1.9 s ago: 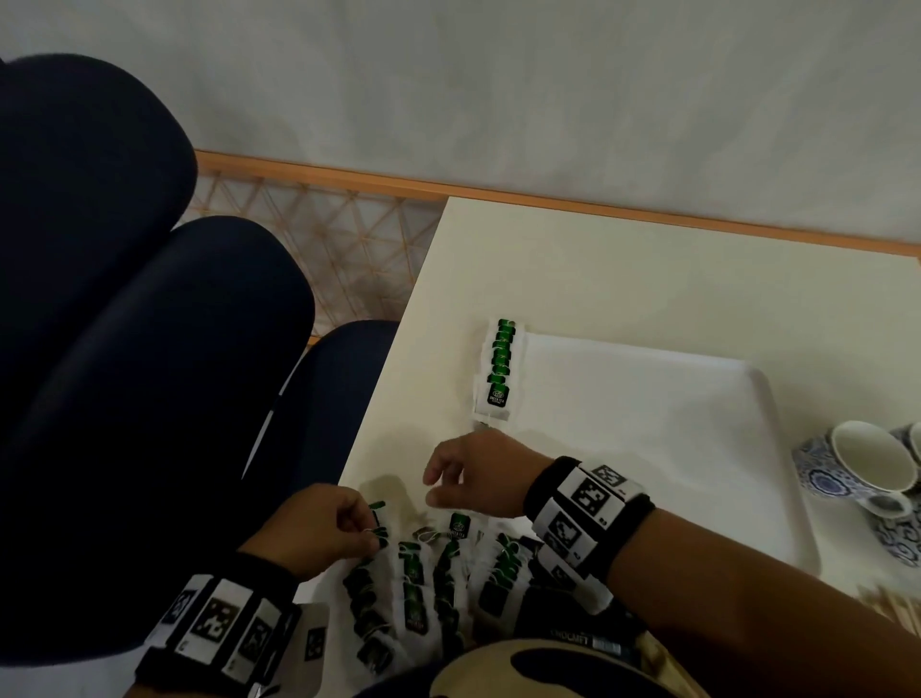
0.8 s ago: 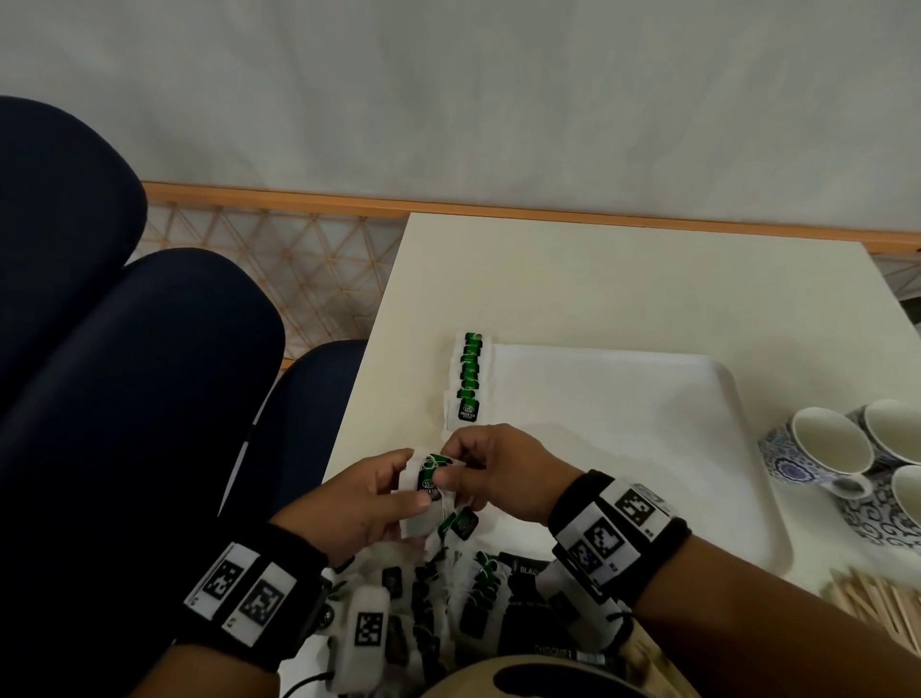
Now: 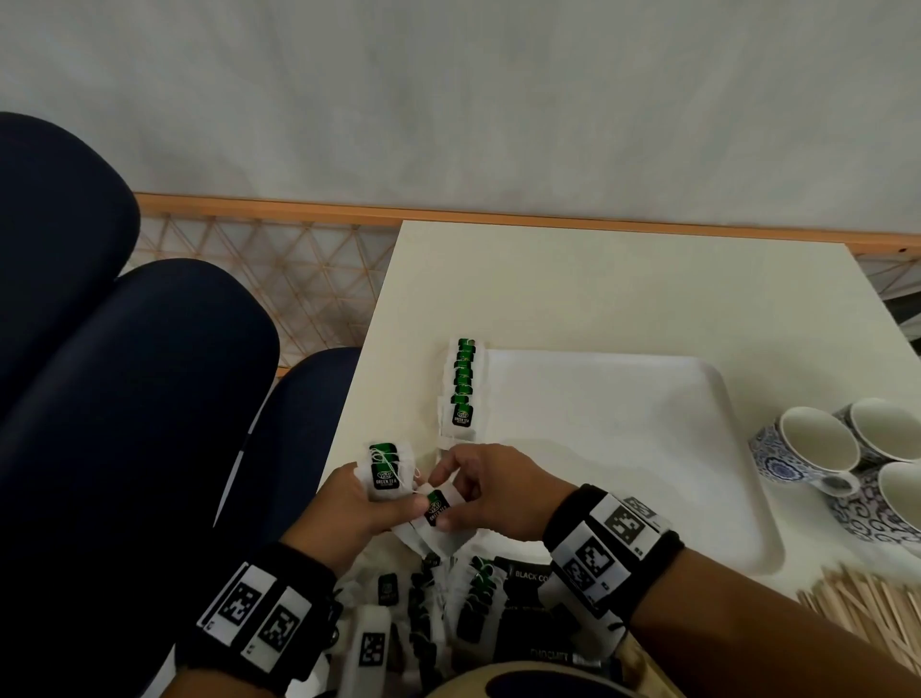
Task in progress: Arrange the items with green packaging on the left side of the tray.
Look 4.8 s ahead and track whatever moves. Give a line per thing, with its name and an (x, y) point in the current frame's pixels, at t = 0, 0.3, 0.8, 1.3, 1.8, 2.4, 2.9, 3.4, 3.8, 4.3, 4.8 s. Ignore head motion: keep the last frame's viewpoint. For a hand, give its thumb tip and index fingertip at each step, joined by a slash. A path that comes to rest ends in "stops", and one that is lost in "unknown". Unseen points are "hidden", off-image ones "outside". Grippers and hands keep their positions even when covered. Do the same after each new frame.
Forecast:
bunch of green-tagged tea bags: (386, 469) (357, 455) (359, 456) (359, 456) (360, 456) (360, 452) (400, 405) (425, 415) (424, 422) (374, 426) (375, 435)
green-tagged tea bag: (439, 509) (468, 484) (468, 454) (459, 456) (464, 503) (465, 464) (486, 454) (488, 443) (470, 448) (463, 443) (461, 438)
green-tagged tea bag: hidden (401, 493) (398, 496) (396, 498) (398, 496) (393, 495) (412, 447) (409, 454) (413, 462) (371, 472) (376, 482)
left hand: (425, 505)/(423, 482) (396, 481)/(392, 463) (404, 483)/(394, 465) (398, 481)/(393, 468) (408, 483)/(396, 468) (392, 479)/(391, 463) (421, 433)/(427, 419) (423, 439)/(428, 423) (428, 453)/(443, 430) (380, 458)/(391, 438) (392, 469)/(398, 449)
right hand: (434, 522)/(432, 483) (463, 485)/(479, 481) (468, 454)/(480, 461) (459, 462)/(458, 438) (466, 512)/(469, 495) (463, 470)/(480, 473) (490, 448)/(487, 451) (479, 447)/(488, 448) (463, 456)/(477, 448) (461, 447)/(471, 442) (459, 438)/(482, 422)

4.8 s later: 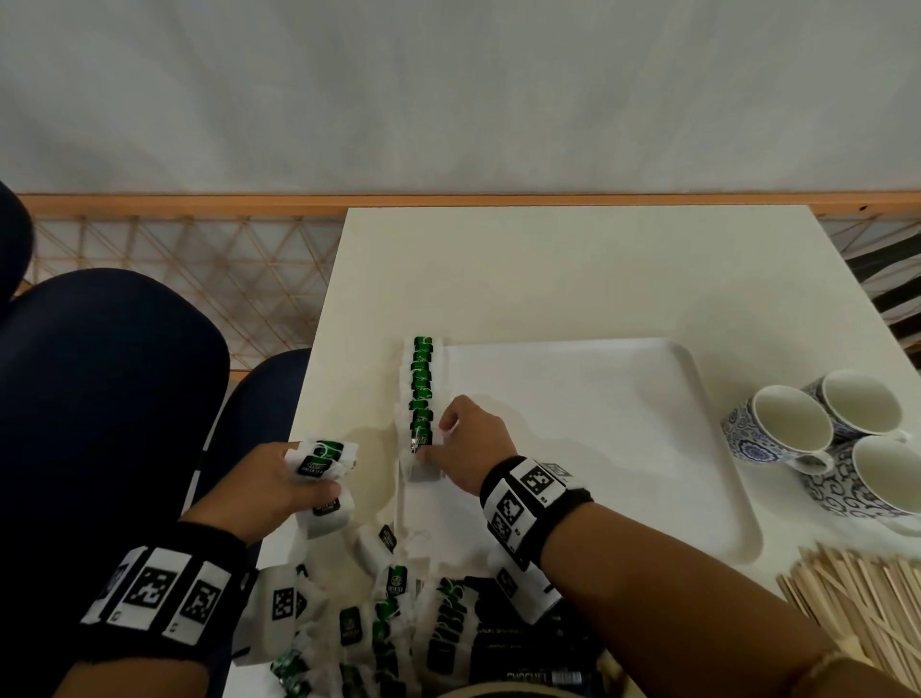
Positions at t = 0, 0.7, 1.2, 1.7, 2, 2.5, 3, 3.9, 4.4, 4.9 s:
bunch of green-tagged tea bags: (321, 459) (335, 433) (333, 437) (357, 450) (378, 464) (337, 463) (336, 466) hidden hidden hidden
green-tagged tea bag: (327, 511) (361, 489) (424, 472) (418, 460) (418, 452) (416, 440) (416, 440) hidden hidden hidden
green-tagged tea bag: hidden hidden hidden hidden (393, 440) (422, 469) (418, 476) (415, 471) (414, 468) hidden
green-tagged tea bag: hidden hidden hidden hidden hidden hidden hidden (397, 443) (415, 496) (418, 500)
green-tagged tea bag: hidden hidden hidden hidden hidden hidden hidden (372, 480) (342, 476) (368, 478)
left hand: (342, 497)/(351, 470) (371, 478)/(371, 451) (343, 441)/(354, 443) (359, 456)/(373, 446) (380, 470)/(402, 456) (336, 466)/(353, 461) (338, 470)/(352, 465) (382, 511)/(380, 468) (350, 497)/(353, 471) (371, 504)/(366, 471)
right hand: (419, 448)/(443, 429) (376, 495)/(385, 464) (432, 470)/(456, 475) (413, 443)/(440, 450) (399, 425)/(394, 433) (427, 449)/(432, 464) (415, 482)/(438, 456) (406, 435)/(417, 462) (421, 485)/(437, 489) (396, 458)/(429, 464)

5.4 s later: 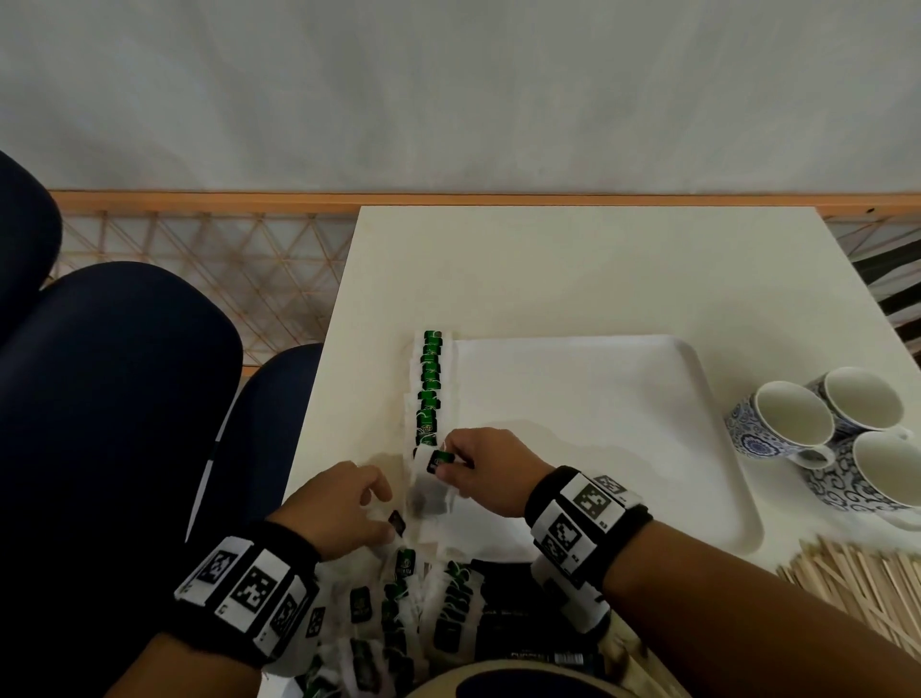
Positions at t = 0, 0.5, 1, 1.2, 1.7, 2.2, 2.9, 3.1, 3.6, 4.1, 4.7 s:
green-tagged tea bag: (435, 472) (430, 498) hidden hidden hidden (429, 477) hidden hidden hidden hidden hidden
green-tagged tea bag: (391, 525) (376, 533) (370, 506) (396, 499) (403, 499) (429, 512) (426, 505) (425, 502) hidden hidden hidden
green-tagged tea bag: hidden hidden hidden hidden hidden hidden (313, 560) (315, 572) (356, 551) (422, 497) (412, 498)
left hand: (397, 529)/(393, 496) (382, 542)/(381, 537) (379, 503)/(379, 495) (396, 512)/(388, 481) (385, 500)/(381, 464) (381, 478)/(384, 460) (309, 564)/(310, 537) (311, 596)/(299, 566) (349, 580)/(348, 552) (353, 510)/(349, 508) (391, 505)/(368, 535)
right hand: (436, 464)/(455, 472) (429, 492)/(440, 494) (393, 500)/(405, 481) (392, 504)/(412, 495) (405, 499)/(405, 477) (443, 511)/(450, 512) (426, 509)/(453, 507) (426, 503)/(453, 493) (383, 552)/(386, 521) (426, 495)/(452, 511) (421, 499)/(424, 509)

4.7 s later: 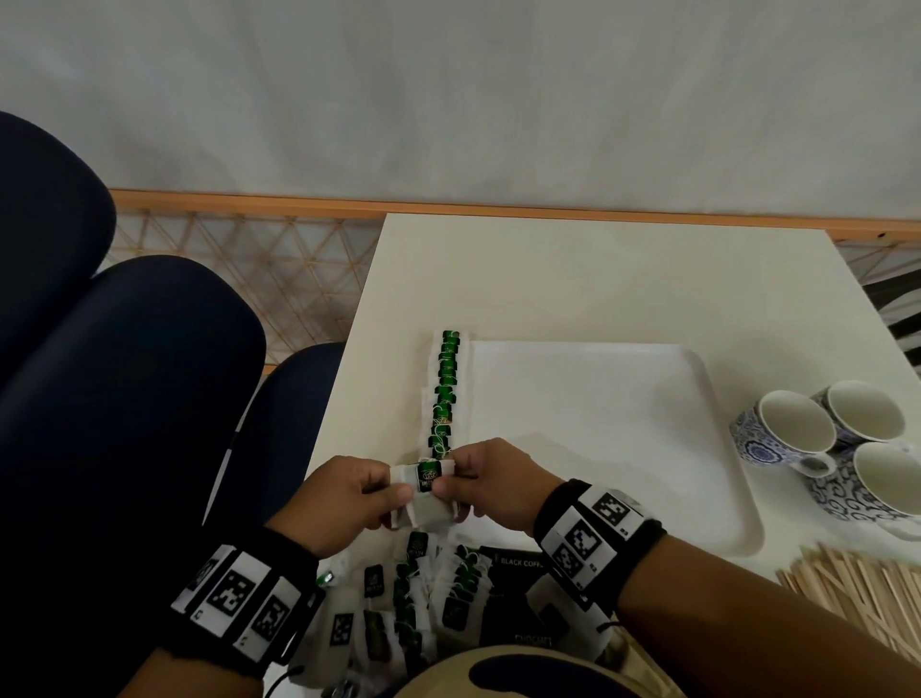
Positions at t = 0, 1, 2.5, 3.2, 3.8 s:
green-tagged tea bag: (427, 482) (444, 507) hidden hidden hidden
green-tagged tea bag: hidden (370, 472) (443, 502) (445, 498) hidden
green-tagged tea bag: (340, 535) (340, 535) (340, 535) (348, 528) (415, 484)
left hand: (408, 486)/(385, 514) (359, 459)/(347, 491) (355, 484)/(357, 488) (360, 533)/(337, 524) (397, 486)/(406, 480)
right hand: (435, 483)/(438, 493) (446, 505)/(459, 502) (443, 513)/(467, 515) (426, 513)/(450, 464) (403, 483)/(415, 467)

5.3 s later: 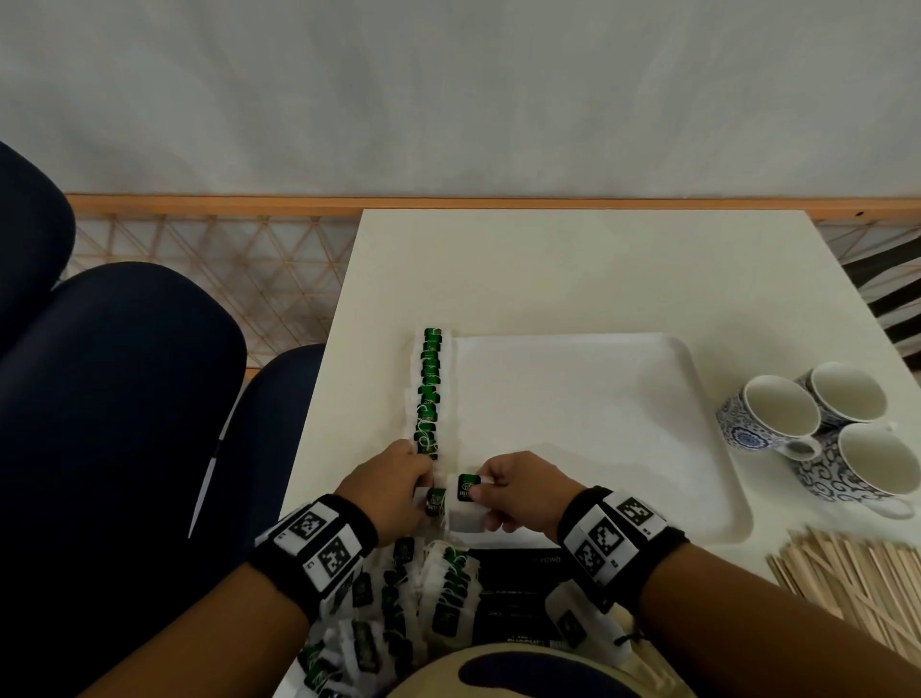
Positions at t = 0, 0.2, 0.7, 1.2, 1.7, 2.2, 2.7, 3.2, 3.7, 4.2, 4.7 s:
green-tagged tea bag: (433, 501) (426, 494) (421, 485) (427, 477) (436, 478) hidden hidden hidden hidden hidden hidden
green-tagged tea bag: (466, 498) (459, 500) (450, 497) (450, 496) (449, 507) (434, 507) (434, 503) (431, 494) stops
left hand: (430, 508)/(427, 491) (418, 485)/(411, 488) (425, 526)/(402, 515) (424, 510)/(409, 508) (424, 501)/(412, 509) (405, 497)/(394, 520) (428, 527)/(397, 512) (421, 514)/(399, 502) (420, 495)/(414, 470) (418, 480)/(420, 473) (435, 440)/(413, 394)
right hand: (471, 490)/(476, 498) (462, 494)/(471, 501) (458, 487)/(466, 496) (459, 485)/(467, 494) (453, 496)/(461, 504) (434, 512)/(441, 508) (428, 519)/(445, 481) (431, 521)/(453, 471) (446, 499)/(459, 472) (441, 450)/(453, 431) (445, 414)/(449, 388)

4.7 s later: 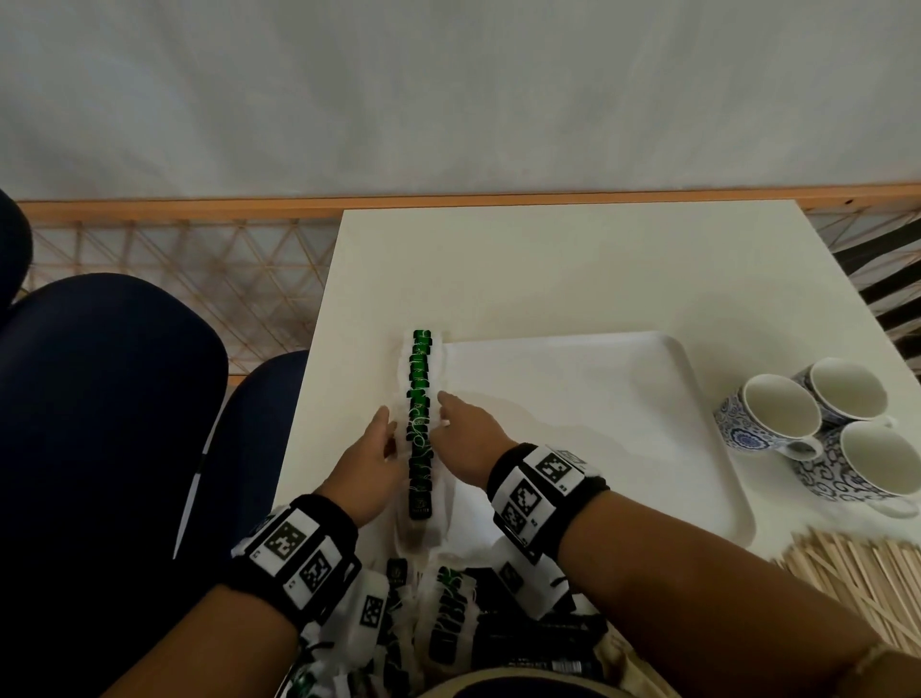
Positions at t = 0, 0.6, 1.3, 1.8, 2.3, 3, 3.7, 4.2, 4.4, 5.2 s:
bunch of green-tagged tea bags: hidden hidden hidden hidden hidden (406, 637) (384, 562) (348, 541) (347, 528) (325, 524)
green-tagged tea bag: hidden hidden hidden hidden hidden hidden hidden (407, 549) (412, 532) (428, 526)
left hand: (426, 455)/(401, 406) (404, 434)/(413, 390) (341, 555)/(372, 531) (363, 625)/(390, 609) (400, 648)/(426, 607) (419, 657)/(424, 637) (408, 577)/(407, 548) (391, 548)/(380, 539) (369, 530)/(378, 515) (328, 523)/(339, 512)
right hand: (436, 426)/(439, 398) (440, 393)/(445, 361) (446, 611)/(455, 586) (441, 635)/(448, 621) (443, 620)/(442, 620) (442, 608)/(441, 588) (390, 577)/(397, 514) (405, 550)/(422, 528) (414, 531)/(423, 511) (423, 534)/(428, 511)

